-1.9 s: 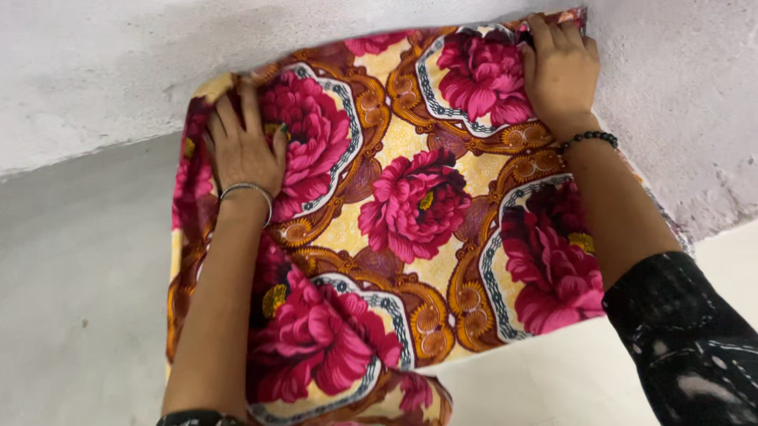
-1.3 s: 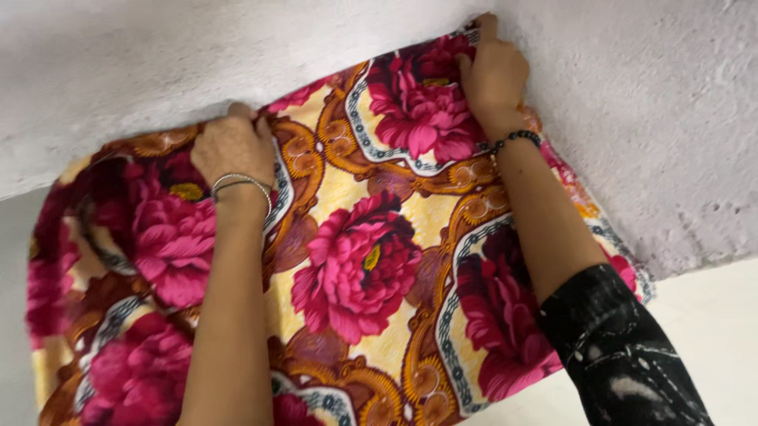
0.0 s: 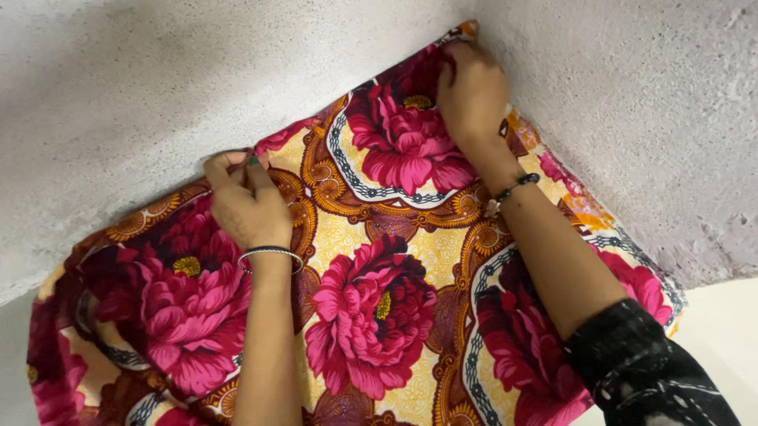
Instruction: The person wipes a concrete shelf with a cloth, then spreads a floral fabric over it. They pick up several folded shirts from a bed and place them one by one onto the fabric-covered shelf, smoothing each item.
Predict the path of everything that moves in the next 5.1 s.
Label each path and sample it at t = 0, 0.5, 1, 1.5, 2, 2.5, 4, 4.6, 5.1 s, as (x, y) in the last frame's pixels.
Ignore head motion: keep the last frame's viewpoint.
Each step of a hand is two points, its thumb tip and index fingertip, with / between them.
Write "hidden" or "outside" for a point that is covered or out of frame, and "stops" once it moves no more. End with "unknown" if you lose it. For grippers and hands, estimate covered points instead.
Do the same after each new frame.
pink floral fabric: (355, 266) (374, 290) (364, 273) (332, 362) outside outside outside outside outside
left hand: (250, 162)/(239, 160) (409, 206)/(387, 153) (408, 188)/(382, 135) (399, 248)/(383, 207) outside outside outside outside outside
right hand: (449, 65)/(455, 47) (445, 69)/(456, 52) (438, 76)/(453, 48) (569, 308)/(558, 270) outside outside outside outside outside

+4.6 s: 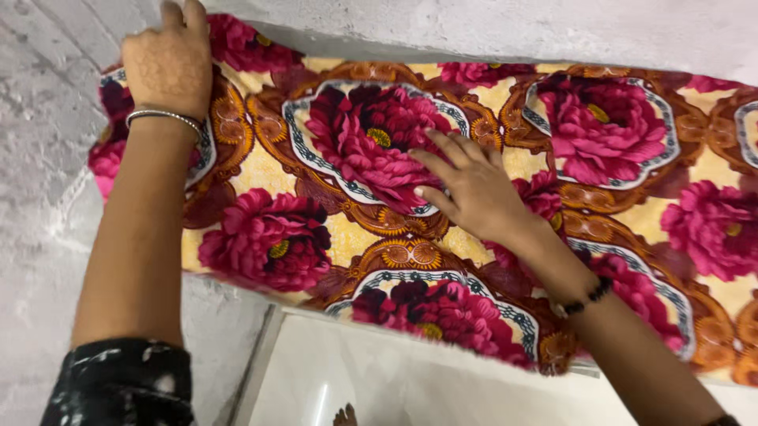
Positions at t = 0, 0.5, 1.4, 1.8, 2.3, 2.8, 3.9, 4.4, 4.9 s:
pink floral fabric: (456, 231) (367, 187) (377, 179) (462, 199) (505, 192) (512, 186) (512, 201) (510, 201) (484, 219)
left hand: (190, 39)/(183, 17) (241, 37)/outside (271, 20)/outside (472, 74)/(465, 65) (506, 43)/(504, 37) (518, 45)/(514, 31) (591, 133)/(587, 88) (526, 173)/(532, 130) (483, 184)/(483, 142)
right hand: (423, 191)/(421, 151) (392, 152)/(397, 109) (446, 117)/(440, 84) (585, 122)/(596, 97) (634, 76)/(650, 63) (645, 73)/(658, 64) (583, 108)/(612, 73) (591, 112)/(619, 77) (581, 143)/(601, 102)

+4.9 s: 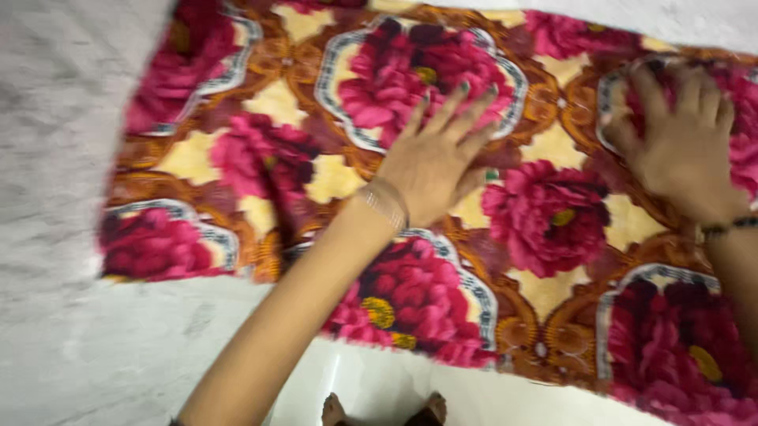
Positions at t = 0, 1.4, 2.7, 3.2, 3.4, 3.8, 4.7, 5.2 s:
pink floral fabric: (486, 213) (326, 191) (255, 174) (276, 170) (289, 174) (278, 171) (278, 168) (312, 195)
left hand: (482, 173)/(484, 122) (172, 203)/(154, 166) (193, 34)/(179, 8) outside outside (184, 4)/outside (199, 17)/outside (195, 10)/outside
right hand: (605, 124)/(633, 73) (220, 249)/(192, 203) outside outside outside outside outside (214, 23)/outside

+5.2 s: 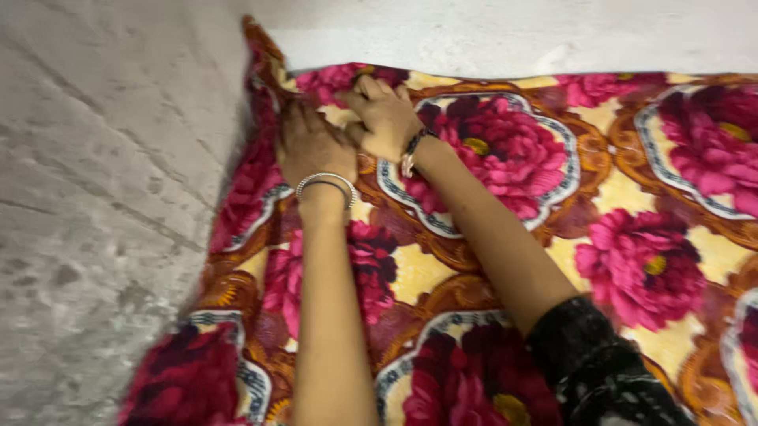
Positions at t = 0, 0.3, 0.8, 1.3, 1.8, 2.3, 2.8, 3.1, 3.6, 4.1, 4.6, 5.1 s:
pink floral fabric: (474, 260) (506, 250) (514, 240) (517, 258) (502, 257) (439, 265) (439, 263) (456, 248) (419, 219) (423, 215) (516, 208) (588, 221)
left hand: (335, 124)/(300, 96) (419, 133)/(399, 100) (415, 128)/(381, 92) (393, 183)/(362, 150) (371, 285)/(330, 244) (361, 286)/(327, 259) (321, 281)/(298, 250) (298, 275)/(264, 246) (311, 115)/(301, 103) (320, 115)/(298, 90) (360, 190)/(343, 154) (369, 270)/(334, 232)
right hand: (351, 130)/(342, 97) (459, 146)/(460, 101) (478, 132)/(481, 95) (427, 204)/(414, 164) (279, 220)/(258, 204) (221, 276)/(209, 256) (246, 240)/(234, 230) (279, 195)/(277, 191) (328, 116)/(322, 106) (327, 117)/(322, 89) (339, 138)/(339, 106) (498, 356)/(463, 296)

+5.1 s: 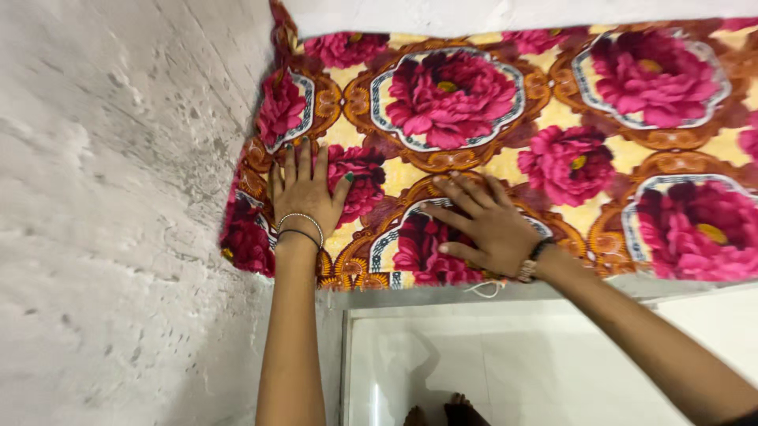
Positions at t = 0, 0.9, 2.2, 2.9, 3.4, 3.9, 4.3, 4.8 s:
pink floral fabric: (521, 160) (572, 173) (664, 187) (699, 183) (703, 186) outside outside outside
left hand: (348, 181)/(321, 146) (350, 238)/(321, 190) outside outside outside outside outside outside
right hand: (439, 251)/(420, 206) (547, 249)/(551, 205) outside outside outside outside outside outside

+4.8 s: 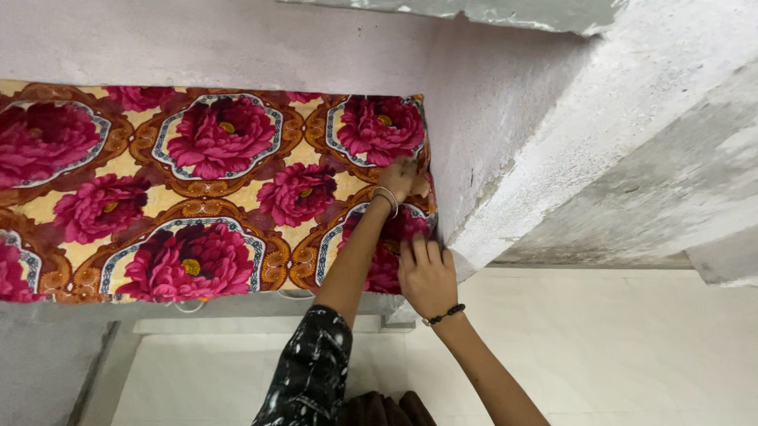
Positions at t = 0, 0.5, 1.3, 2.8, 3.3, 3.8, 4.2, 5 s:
pink floral fabric: (207, 195) (175, 198) (172, 189) (295, 172) (297, 164) (297, 176) (262, 188) (136, 251)
left hand: (411, 164)/(408, 159) (329, 201)/(310, 174) (330, 201)/(312, 173) (411, 102)/(409, 99) unknown
right hand: (403, 262)/(405, 241) (392, 172)/(404, 144) (404, 143)/(410, 132) (403, 144)/(405, 140) (391, 145)/(395, 128) (383, 145)/(401, 127) (377, 147)/(397, 130) (340, 277)/(354, 242)

